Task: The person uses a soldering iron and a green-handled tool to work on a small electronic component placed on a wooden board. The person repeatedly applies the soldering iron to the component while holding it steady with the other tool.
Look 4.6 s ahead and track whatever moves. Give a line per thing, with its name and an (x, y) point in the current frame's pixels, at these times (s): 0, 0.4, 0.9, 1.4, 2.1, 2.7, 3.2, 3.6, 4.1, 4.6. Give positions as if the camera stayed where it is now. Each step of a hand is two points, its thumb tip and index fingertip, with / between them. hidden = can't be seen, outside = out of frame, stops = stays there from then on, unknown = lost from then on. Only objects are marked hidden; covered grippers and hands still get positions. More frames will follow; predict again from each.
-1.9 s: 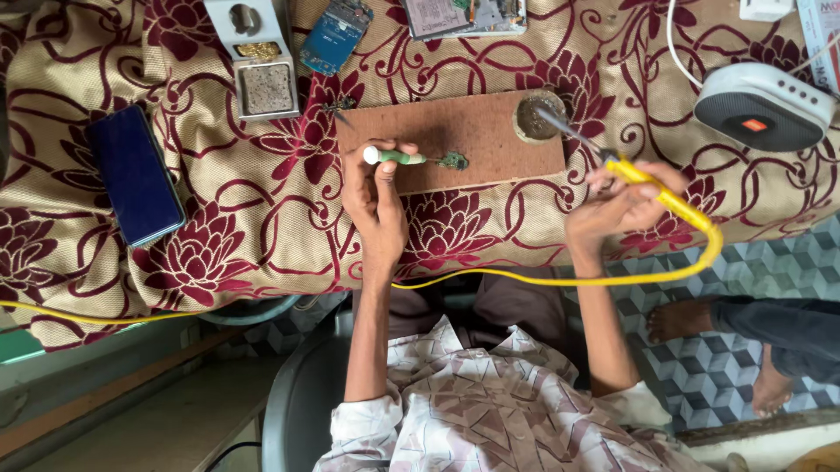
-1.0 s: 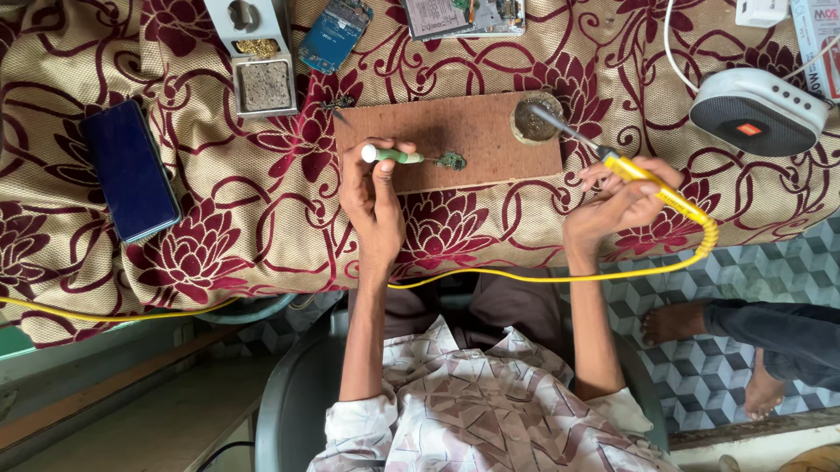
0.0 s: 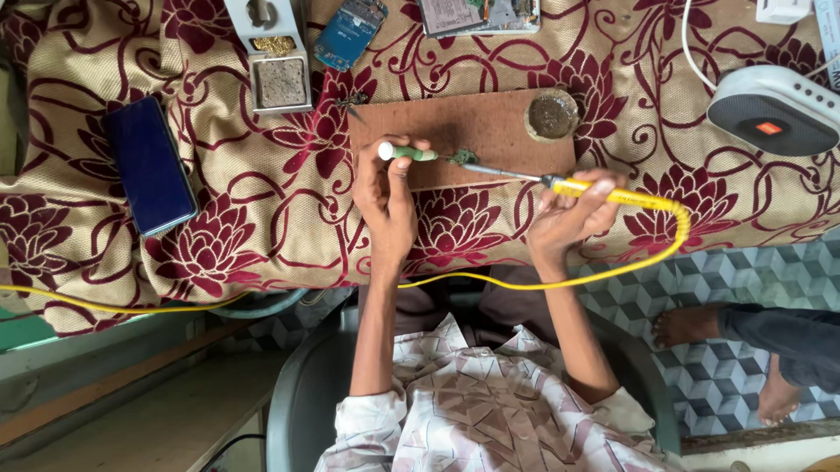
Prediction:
yellow soldering iron: (567, 186) (566, 180) (559, 181) (561, 183) (549, 178) (662, 162) (658, 165) (663, 168) (658, 167) (638, 164)
green-handled screwdriver with white cap: (413, 153) (414, 154) (414, 153) (415, 153) (413, 151) (417, 149) (406, 151) (421, 152) (390, 160) (360, 188)
small green circuit board piece: (465, 157) (465, 157) (465, 157) (465, 157) (465, 157) (465, 157) (465, 157) (481, 151) (421, 165) (432, 162)
left hand: (402, 155)/(404, 143) (403, 155)/(405, 143) (402, 154)/(406, 144) (404, 154)/(406, 142) (403, 153)/(406, 143) (404, 152)/(407, 143) (390, 151)/(394, 141) (405, 157)/(407, 147) (374, 164)/(378, 149) (351, 200)/(343, 185)
right hand: (608, 186)/(583, 183) (610, 182)/(583, 178) (603, 181)/(576, 178) (606, 189)/(579, 180) (578, 170)/(561, 173) (706, 187)/(681, 160) (699, 195)/(676, 164) (701, 195)/(683, 167) (697, 200)/(679, 170) (635, 195)/(647, 176)

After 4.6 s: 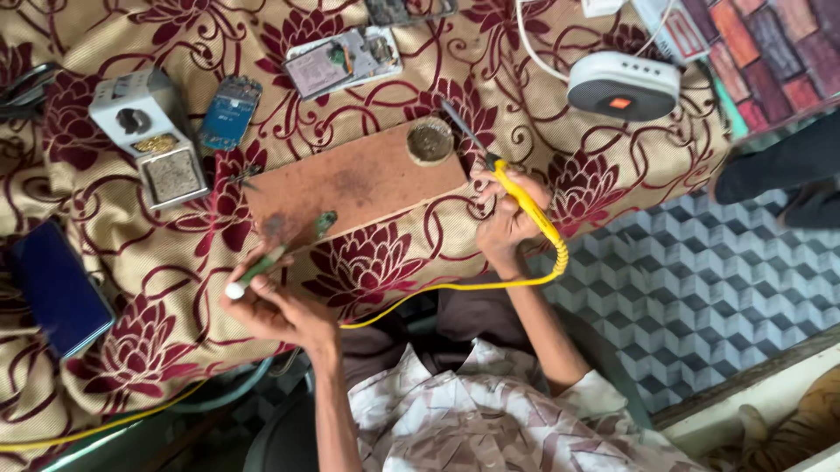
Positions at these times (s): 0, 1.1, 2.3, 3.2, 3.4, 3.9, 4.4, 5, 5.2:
yellow soldering iron: (503, 173) (481, 165) (472, 169) (481, 168) (487, 169) (509, 166) (517, 147) (506, 161) (511, 156)
green-handled screwdriver with white cap: (264, 264) (290, 250) (271, 223) (279, 224) (274, 230) (288, 218) (273, 221) (296, 226) (296, 229)
left hand: (256, 277)/(247, 265) (276, 258)/(274, 241) (252, 234)/(251, 218) (263, 229)/(265, 214) (257, 239)/(257, 222) (275, 224)/(275, 212) (257, 226)/(266, 214) (284, 228)/(286, 217) (281, 232)/(283, 221)
right hand: (509, 200)/(515, 180) (489, 179)/(491, 162) (480, 186)/(479, 176) (485, 184)/(492, 175) (500, 184)/(502, 167) (524, 191)/(527, 166) (546, 169)/(535, 138) (535, 174)/(521, 149) (534, 174)/(525, 150)

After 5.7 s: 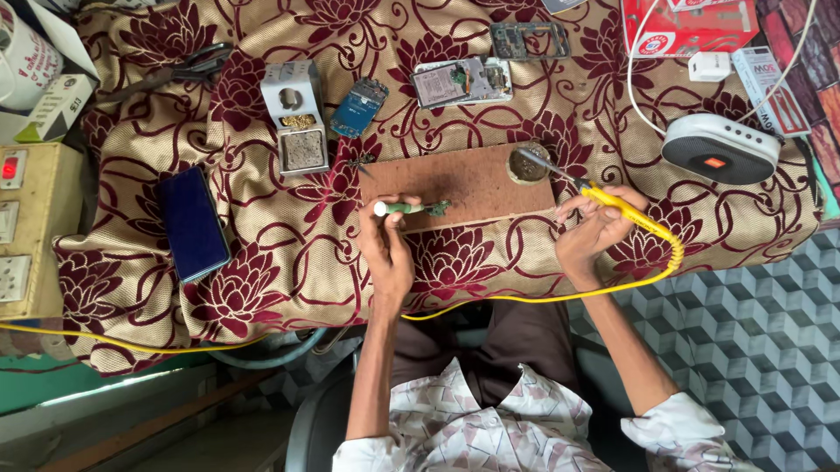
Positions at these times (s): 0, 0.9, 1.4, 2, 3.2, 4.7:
yellow soldering iron: (595, 193) (591, 194) (573, 208) (537, 224) (534, 224) (500, 212)
right hand: (613, 206)/(607, 190) (623, 197)/(607, 190) (594, 212)/(590, 204) (557, 220)/(544, 214) (551, 224)/(539, 219) (499, 208)/(504, 213)

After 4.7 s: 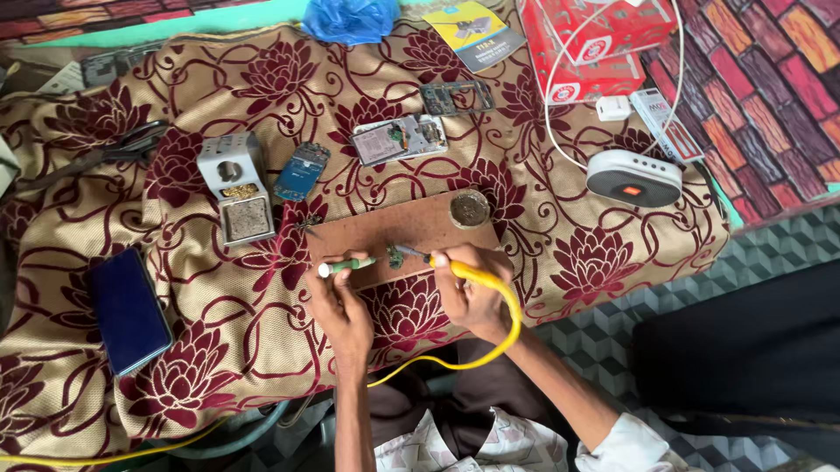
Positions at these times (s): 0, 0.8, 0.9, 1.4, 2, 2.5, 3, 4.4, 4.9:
yellow soldering iron: (441, 262) (525, 231) (521, 232) (540, 239) (536, 253) (528, 271) (498, 269) (493, 251) (494, 251)
green-handled screwdriver with white cap: (350, 265) (348, 270) (341, 271) (348, 261) (388, 258) (364, 259) (373, 253) (364, 253) (362, 254)
left hand: (339, 269)/(343, 268) (337, 272)/(338, 268) (329, 275)/(330, 265) (334, 266)/(335, 257) (377, 264)/(376, 253) (352, 262)/(352, 252) (360, 260)/(366, 249) (358, 269)/(356, 245) (354, 271)/(355, 247)
right hand: (439, 258)/(445, 262) (539, 224)/(530, 226) (539, 226)/(530, 226) (564, 239)/(549, 237) (562, 257)/(549, 250) (561, 296)/(542, 263) (524, 265)/(507, 262) (517, 238)/(499, 246) (519, 239)/(501, 247)

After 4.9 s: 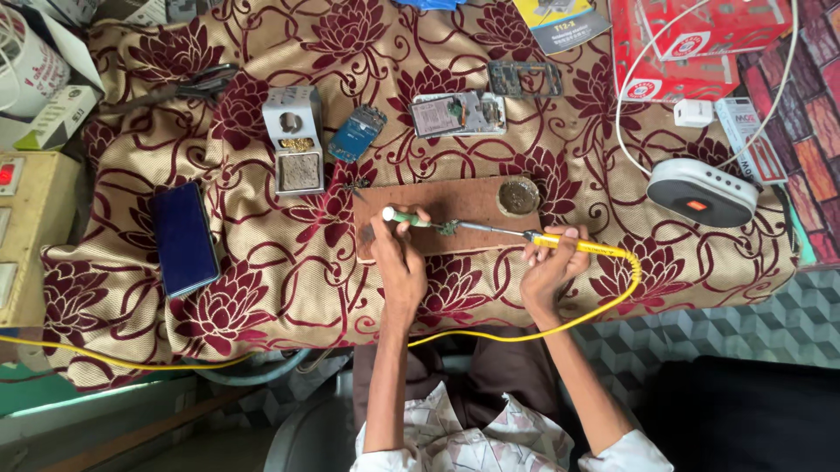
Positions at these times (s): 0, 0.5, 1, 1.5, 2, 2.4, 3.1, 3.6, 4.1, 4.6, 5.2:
yellow soldering iron: (543, 240) (539, 236) (540, 234) (524, 238) (507, 214) (492, 208) (505, 211) (511, 214) (557, 236) (546, 244) (545, 242)
right hand: (573, 231)/(552, 237) (566, 223)/(545, 228) (564, 224)/(545, 232) (535, 227)/(524, 236) (512, 196)/(512, 208) (483, 211)/(489, 209) (506, 199)/(513, 218) (512, 198)/(517, 221) (582, 225)/(561, 232) (570, 231)/(552, 238) (569, 231)/(550, 240)

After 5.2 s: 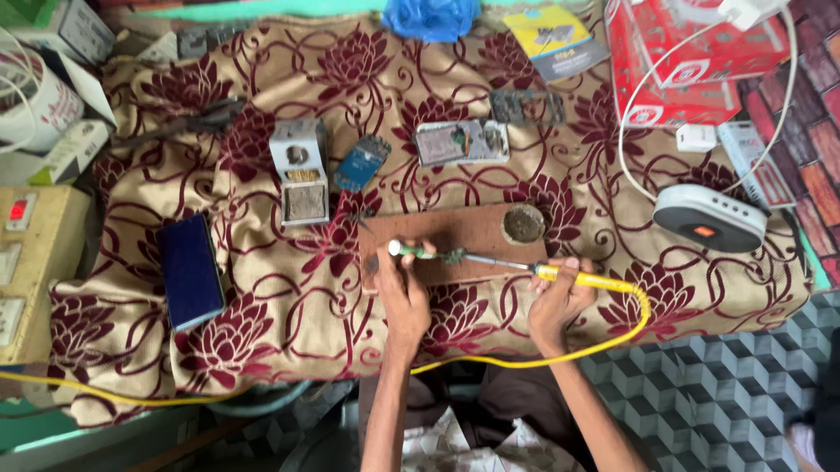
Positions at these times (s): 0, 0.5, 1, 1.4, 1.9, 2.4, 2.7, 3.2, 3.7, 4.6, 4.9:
yellow soldering iron: (547, 271) (527, 255) (519, 253) (500, 253) (516, 262) (604, 249) (594, 245) (584, 265) (547, 277) stops
right hand: (571, 261)/(553, 269) (539, 238)/(536, 259) (517, 241)/(524, 256) (496, 246)/(511, 266) (518, 247)/(523, 269) (625, 240)/(615, 245) (605, 241)/(598, 247) (606, 264)/(588, 254) (556, 268)/(550, 273) stops

